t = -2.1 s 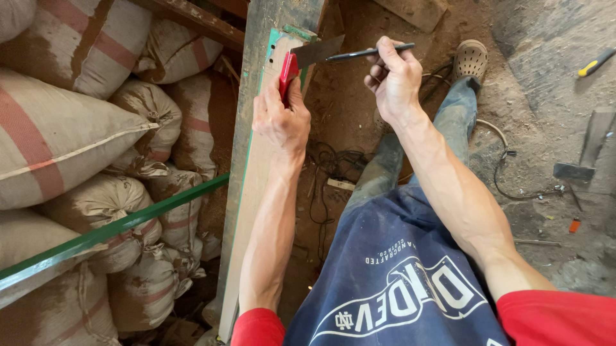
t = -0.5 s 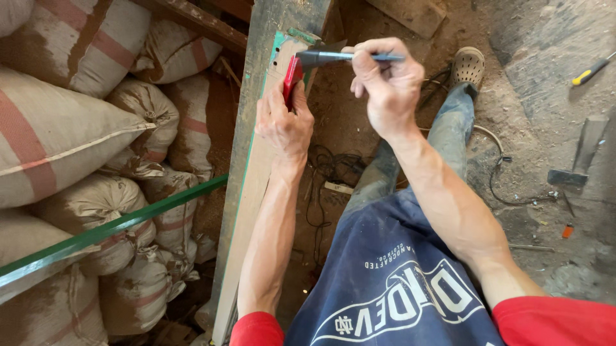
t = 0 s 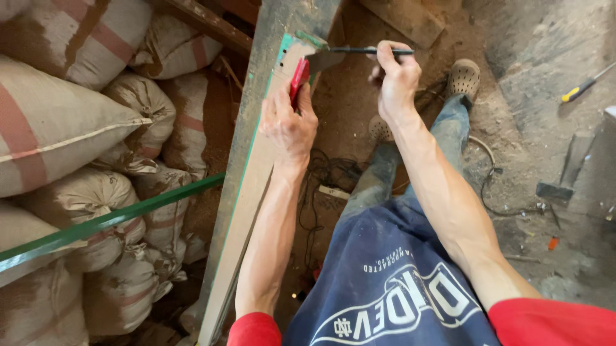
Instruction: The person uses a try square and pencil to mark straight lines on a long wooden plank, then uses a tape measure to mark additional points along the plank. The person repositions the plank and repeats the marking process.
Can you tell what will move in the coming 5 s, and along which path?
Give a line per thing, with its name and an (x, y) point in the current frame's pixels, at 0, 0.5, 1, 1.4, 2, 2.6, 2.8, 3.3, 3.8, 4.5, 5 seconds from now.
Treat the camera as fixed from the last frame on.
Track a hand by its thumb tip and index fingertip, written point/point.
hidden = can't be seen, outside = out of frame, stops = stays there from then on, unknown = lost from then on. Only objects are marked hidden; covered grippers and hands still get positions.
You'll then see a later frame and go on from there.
try square with red handle: (310, 63) (318, 90) (382, 90) (410, 91) (292, 57) (294, 51) (294, 51) (289, 50) (291, 46) (276, 114) (309, 216)
dark pencil: (372, 51) (408, 78) (415, 131) (421, 157) (349, 81) (393, 42) (367, 43) (312, 41) (303, 34) (373, 19) (361, 42)
left hand: (306, 83)/(291, 78) (318, 106)/(307, 101) (366, 147)/(355, 134) (302, 123)/(277, 106) (321, 128)/(304, 74) (321, 118)/(306, 69) (322, 119)/(307, 69) (321, 118)/(307, 68) (325, 118)/(310, 67) (296, 155)/(272, 138) (332, 230)/(321, 231)
right hand: (384, 41)/(382, 42) (411, 52)/(379, 77) (371, 122)/(386, 130) (392, 131)/(416, 144) (322, 86)/(339, 92) (414, 21)/(392, 35) (378, 29)/(367, 37) (304, 41)/(305, 32) (298, 36)/(298, 33) outside/(369, 8) (344, 15)/(356, 37)

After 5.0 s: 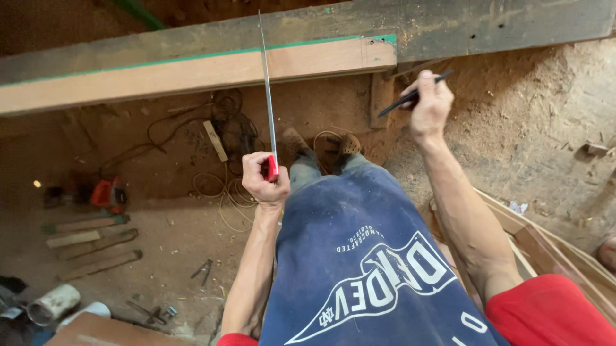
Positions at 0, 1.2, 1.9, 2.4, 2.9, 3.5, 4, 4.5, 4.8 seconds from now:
try square with red handle: (272, 139) (106, 195) (64, 232) outside outside outside outside outside outside
dark pencil: (415, 93) (202, 123) (61, 179) outside outside outside outside outside outside
left hand: (275, 164)/(271, 157) (124, 212)/(130, 205) (79, 216)/(73, 227) outside outside outside outside outside outside
right hand: (429, 72)/(416, 88) (188, 118)/(203, 128) (65, 195)/(81, 190) outside outside outside outside outside outside

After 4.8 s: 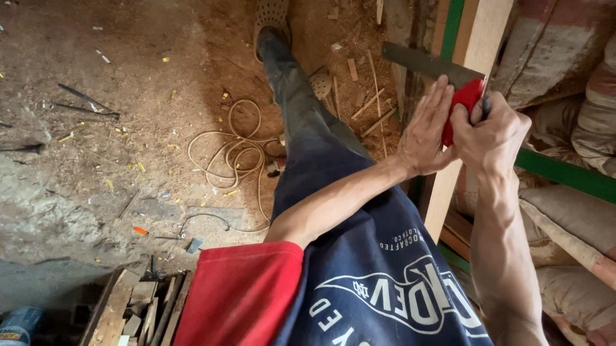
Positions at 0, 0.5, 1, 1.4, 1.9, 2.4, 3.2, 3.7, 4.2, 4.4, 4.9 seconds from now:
try square with red handle: (454, 74) (452, 75) (452, 74) (452, 72) (452, 73) (451, 72) (458, 96) (450, 72) (451, 68) stops
dark pencil: (485, 105) (475, 105) (476, 101) (475, 102) (475, 103) (503, 51) (419, 40) (471, 9) (496, 46) stops
right hand: (465, 106)/(477, 118) (460, 104)/(470, 117) (462, 101)/(468, 109) (464, 101)/(466, 108) (464, 102)/(467, 110) (473, 50)/(478, 52) (437, 63)/(426, 55) (472, 14)/outside (474, 74)/(493, 62) (474, 75)/(494, 69) (473, 73)/(495, 70)

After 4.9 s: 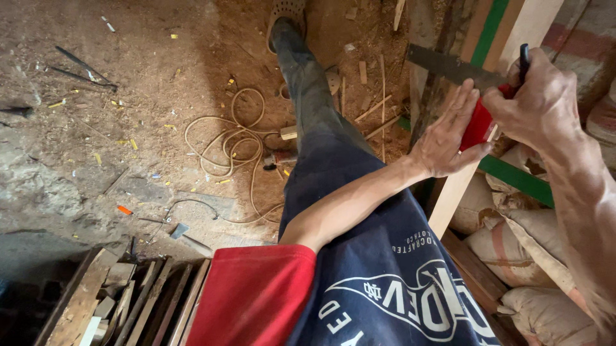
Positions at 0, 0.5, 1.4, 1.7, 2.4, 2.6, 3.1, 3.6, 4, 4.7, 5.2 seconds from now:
try square with red handle: (479, 78) (480, 79) (479, 82) (484, 96) (491, 54) (492, 53) (492, 54) (492, 59) (488, 57) (487, 55) (483, 45)
dark pencil: (524, 63) (521, 64) (470, 18) (466, 34) (538, 37) (538, 35) outside outside outside outside outside
left hand: (488, 149)/(471, 89) (487, 148)/(470, 90) (487, 149)/(474, 90) (485, 147)/(469, 88) (495, 125)/(479, 64) (495, 124)/(479, 63) (497, 126)/(478, 63) (498, 123)/(478, 63) (491, 121)/(476, 61) (490, 119)/(478, 60) (488, 115)/(474, 58)
right hand: (498, 87)/(520, 86) (499, 87)/(518, 85) (494, 47)/(500, 40) (468, 59)/(472, 46) (505, 66)/(532, 63) (506, 66)/(533, 63) outside (466, 19)/outside (475, 11)/outside outside outside/(517, 18)

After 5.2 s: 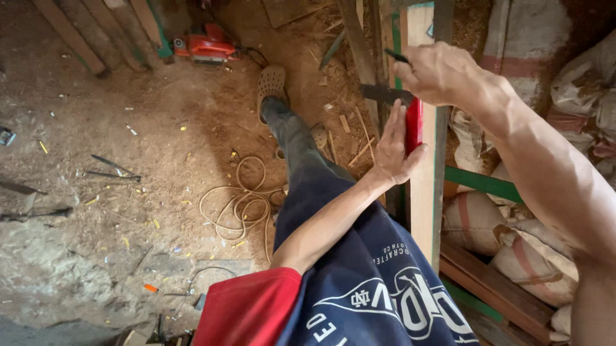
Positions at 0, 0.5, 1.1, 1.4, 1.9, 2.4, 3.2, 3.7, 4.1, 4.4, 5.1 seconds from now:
try square with red handle: (402, 97) (404, 94) (406, 100) (407, 97) (406, 97) (279, 97) (415, 92) (410, 93) (410, 95) (413, 95) (413, 103)
dark pencil: (398, 58) (393, 20) (376, 59) (366, 48) (423, 31) (502, 115) (486, 102) (469, 81) (461, 78) (468, 87) (484, 108)
left hand: (424, 146)/(400, 107) (428, 144)/(401, 102) (429, 143)/(402, 103) (427, 143)/(399, 103) (425, 137)/(403, 104) (293, 124)/(292, 116) (407, 109)/(396, 114) (406, 112)/(394, 116) (405, 112)/(396, 114) (405, 112)/(396, 114) (406, 121)/(397, 122)
right hand: (400, 65)/(414, 77) (389, 33)/(412, 47) (371, 67)/(382, 65) (387, 67)/(384, 49) (421, 47)/(423, 45) (499, 109)/(506, 115) (502, 96)/(494, 97) (471, 74)/(466, 76) (463, 72)/(455, 77) (449, 69)/(450, 70) (491, 99)/(484, 104)

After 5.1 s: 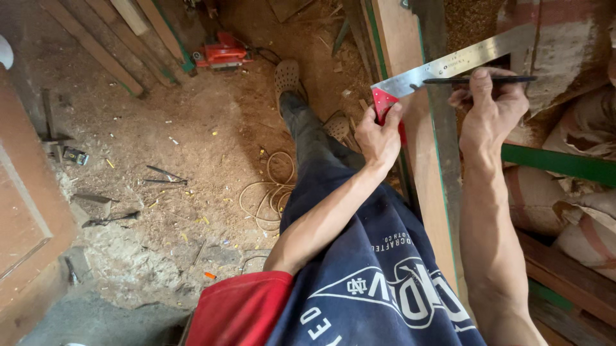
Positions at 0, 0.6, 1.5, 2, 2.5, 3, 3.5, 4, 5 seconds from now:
try square with red handle: (404, 84) (403, 82) (406, 86) (407, 107) stops
dark pencil: (478, 80) (455, 75) (461, 58) (480, 97) (472, 101) (456, 86) (495, 57) (481, 65) (466, 92)
left hand: (398, 105)/(391, 106) (398, 103)/(391, 108) (397, 107)/(390, 111) (404, 127)/(396, 130) stops
right hand: (483, 68)/(478, 74) (457, 64)/(455, 70) (459, 48)/(455, 53) (483, 87)/(479, 97) (476, 91)/(472, 99) (456, 74)/(454, 82) (481, 50)/(476, 57) (476, 55)/(471, 64) (466, 80)/(468, 84)

